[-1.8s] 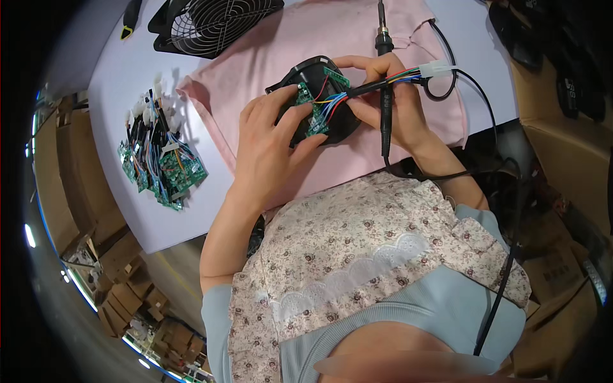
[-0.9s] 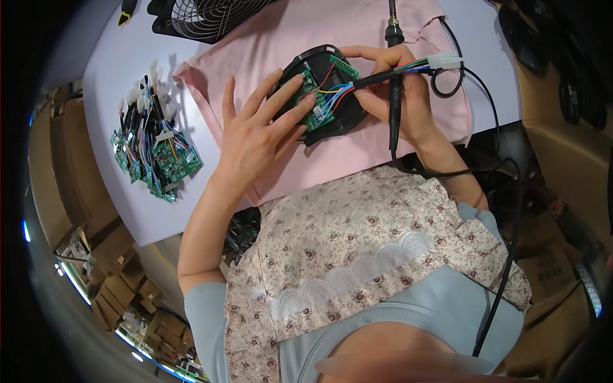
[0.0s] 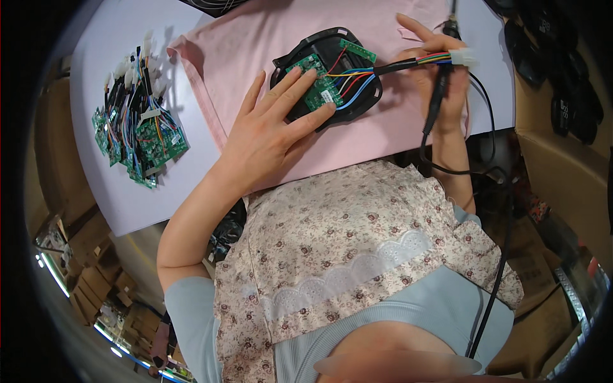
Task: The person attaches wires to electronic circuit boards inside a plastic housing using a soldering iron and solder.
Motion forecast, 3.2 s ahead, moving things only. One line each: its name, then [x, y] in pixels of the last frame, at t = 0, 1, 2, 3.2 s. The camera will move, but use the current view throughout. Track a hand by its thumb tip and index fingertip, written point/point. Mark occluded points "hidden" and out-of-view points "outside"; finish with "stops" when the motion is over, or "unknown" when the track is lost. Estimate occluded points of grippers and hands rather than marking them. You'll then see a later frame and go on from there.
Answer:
black soldering iron: [444, 67] [410, 82] [404, 76] [406, 76]
right hand: [414, 63]/[424, 43] [387, 66]/[405, 66] stops

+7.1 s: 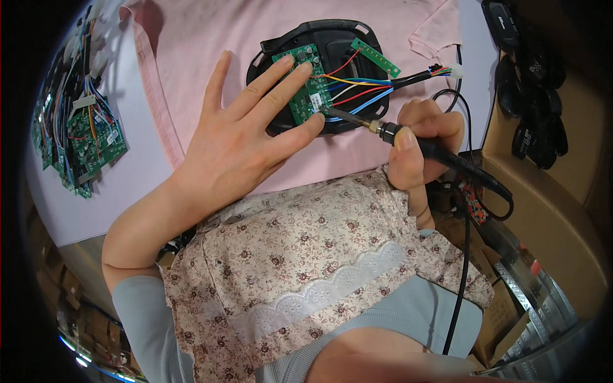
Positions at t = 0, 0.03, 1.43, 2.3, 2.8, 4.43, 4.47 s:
black soldering iron: [416, 145] [416, 145] [427, 136] [416, 122] stops
right hand: [400, 132]/[421, 128] [399, 133]/[421, 129] [417, 124]/[431, 124] [400, 111]/[429, 102] [373, 108]/[405, 97] [379, 113]/[409, 103] [380, 113]/[410, 103]

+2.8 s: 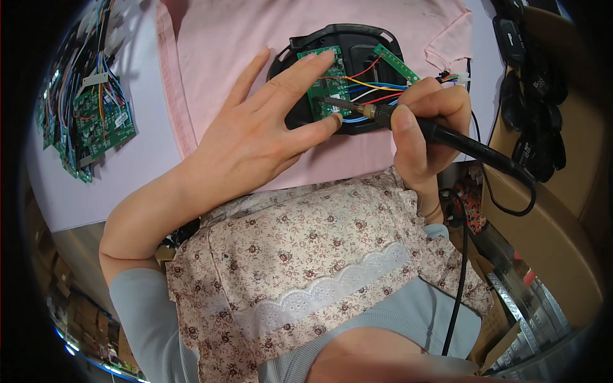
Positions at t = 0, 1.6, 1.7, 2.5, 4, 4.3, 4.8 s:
black soldering iron: [420, 127] [423, 128] [423, 129] [501, 143] [421, 87] [424, 86] [410, 90]
left hand: [299, 139]/[333, 121] [302, 140]/[338, 124] [303, 140]/[338, 124] [292, 136]/[331, 115] [311, 51]/[295, 1] [321, 60]/[319, 47] [333, 73]/[337, 61]
right hand: [389, 113]/[419, 105] [394, 118]/[423, 111] [395, 118]/[423, 111] [500, 136]/[499, 116] [371, 69]/[399, 68] [378, 73]/[411, 68] [371, 79]/[393, 70]

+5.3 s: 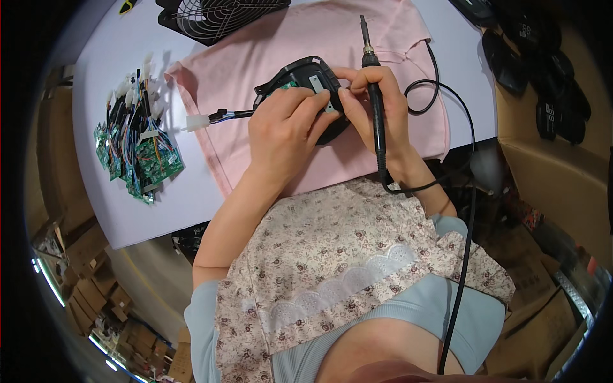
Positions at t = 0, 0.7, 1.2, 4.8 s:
black soldering iron: [374, 94] [384, 82] [416, 76] hidden
green circuit board with wire harness: [294, 101] [288, 93] [284, 94] hidden
left hand: [331, 115]/[324, 97] [323, 129]/[329, 100] [331, 119]/[331, 103] unknown
right hand: [343, 93]/[354, 85] [349, 78]/[361, 69] [451, 69]/[407, 55] unknown

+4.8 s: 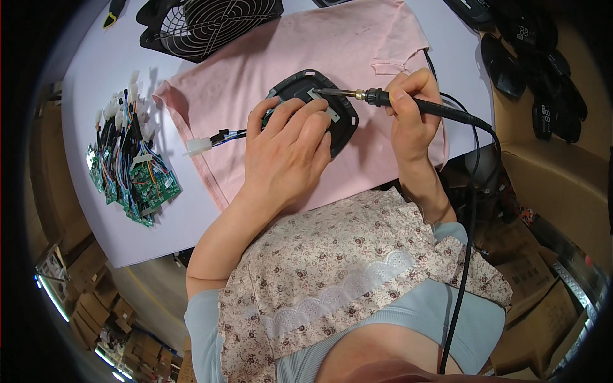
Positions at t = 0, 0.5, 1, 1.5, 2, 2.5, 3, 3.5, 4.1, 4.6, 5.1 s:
black soldering iron: hidden [406, 103] [408, 105] [427, 136] [420, 136] [419, 133] [420, 133] [418, 134] [433, 127] [433, 108] [489, 84]
black plastic housing: hidden [311, 114] [310, 115] [311, 114] [310, 114] [310, 114] [310, 114] [311, 114] [310, 119] [289, 127] [251, 152]
green circuit board with wire harness: hidden [273, 114] [272, 115] [275, 112] [273, 113] [273, 113] [273, 113] [273, 113] [285, 120] [279, 139] [245, 160]

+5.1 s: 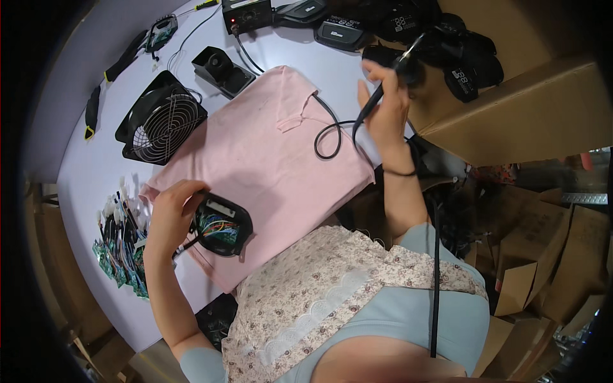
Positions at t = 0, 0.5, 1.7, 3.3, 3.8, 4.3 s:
black soldering iron: [383, 88] [398, 56] [301, 127] [295, 142] [292, 152] [288, 159]
black plastic housing: [221, 225] [188, 318] hidden hidden hidden hidden
green circuit board with wire harness: [218, 233] [199, 320] hidden hidden hidden hidden
black plastic housing: [391, 61] hidden [269, 159] [257, 183] [256, 187] [254, 192]
green circuit board with wire harness: hidden hidden [161, 252] [244, 203] [250, 196] [251, 202]
left hand: [200, 200]/[205, 188] [176, 333]/[172, 328] [181, 246]/[149, 255] [260, 234]/[236, 209] [261, 224]/[249, 198] [265, 230]/[250, 203]
right hand: [359, 84]/[370, 74] [393, 53]/[398, 42] [277, 140]/[286, 126] [270, 163]/[281, 147] [274, 175]/[274, 156] [275, 185]/[274, 167]

